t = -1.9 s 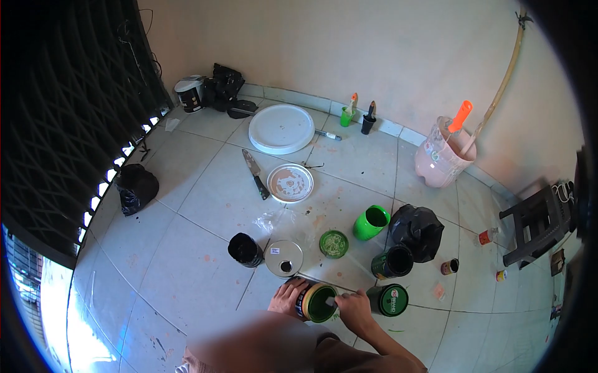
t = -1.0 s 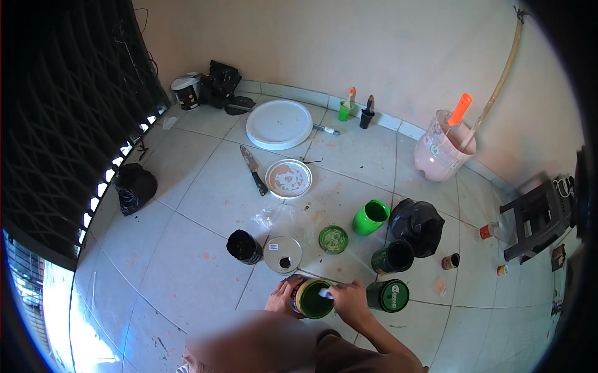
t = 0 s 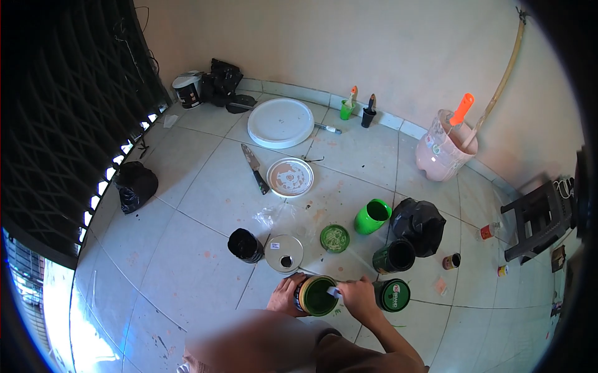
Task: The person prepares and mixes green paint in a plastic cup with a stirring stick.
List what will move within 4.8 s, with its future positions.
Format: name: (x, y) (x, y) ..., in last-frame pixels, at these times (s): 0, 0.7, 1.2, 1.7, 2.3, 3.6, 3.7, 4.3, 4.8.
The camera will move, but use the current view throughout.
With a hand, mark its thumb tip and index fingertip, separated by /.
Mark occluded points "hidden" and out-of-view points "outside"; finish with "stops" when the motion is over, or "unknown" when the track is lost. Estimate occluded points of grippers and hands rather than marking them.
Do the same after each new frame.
pale flat stirring stick: (334, 293) (321, 299) (335, 292) (327, 301) (328, 297) (328, 302) stops
right hand: (340, 291)/(340, 293) (329, 296)/(331, 299) (341, 291)/(343, 293) (336, 299)/(336, 299) stops

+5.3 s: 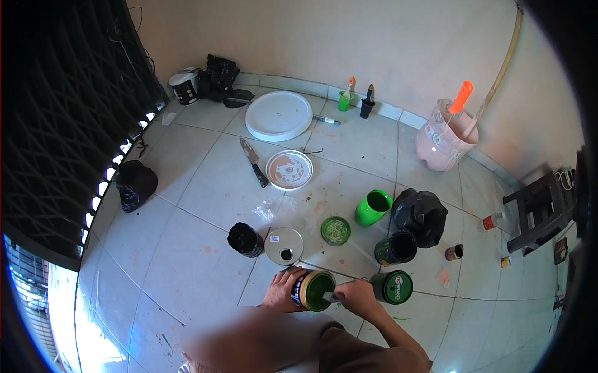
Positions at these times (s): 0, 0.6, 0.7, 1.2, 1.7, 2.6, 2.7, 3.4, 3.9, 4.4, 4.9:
right hand: (338, 294)/(338, 295) (337, 291)/(338, 292) (340, 289)/(340, 289) (339, 291)/(339, 293) (337, 291)/(338, 293) (340, 289)/(340, 290) (338, 293)/(338, 293) (338, 289)/(339, 290) (335, 293)/(336, 293) (338, 295)/(333, 292) (344, 297)/(329, 281)

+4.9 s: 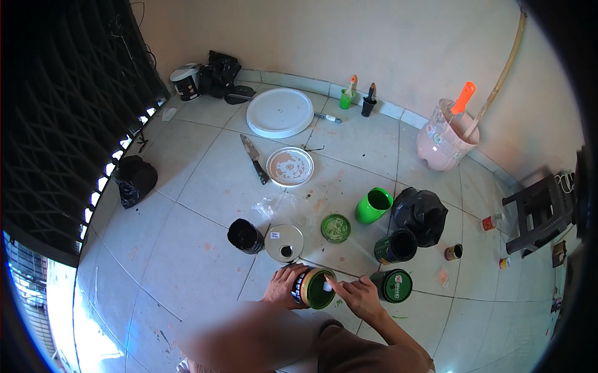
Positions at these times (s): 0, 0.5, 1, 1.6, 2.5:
left hand: (309, 303)/(305, 267) (309, 303)/(305, 267) (309, 304)/(305, 267) (309, 304)/(307, 268) (319, 314)/(307, 275)
right hand: (344, 295)/(330, 279) (340, 287)/(335, 286) (337, 299)/(333, 297) (341, 285)/(342, 286) (323, 287)/(328, 288)

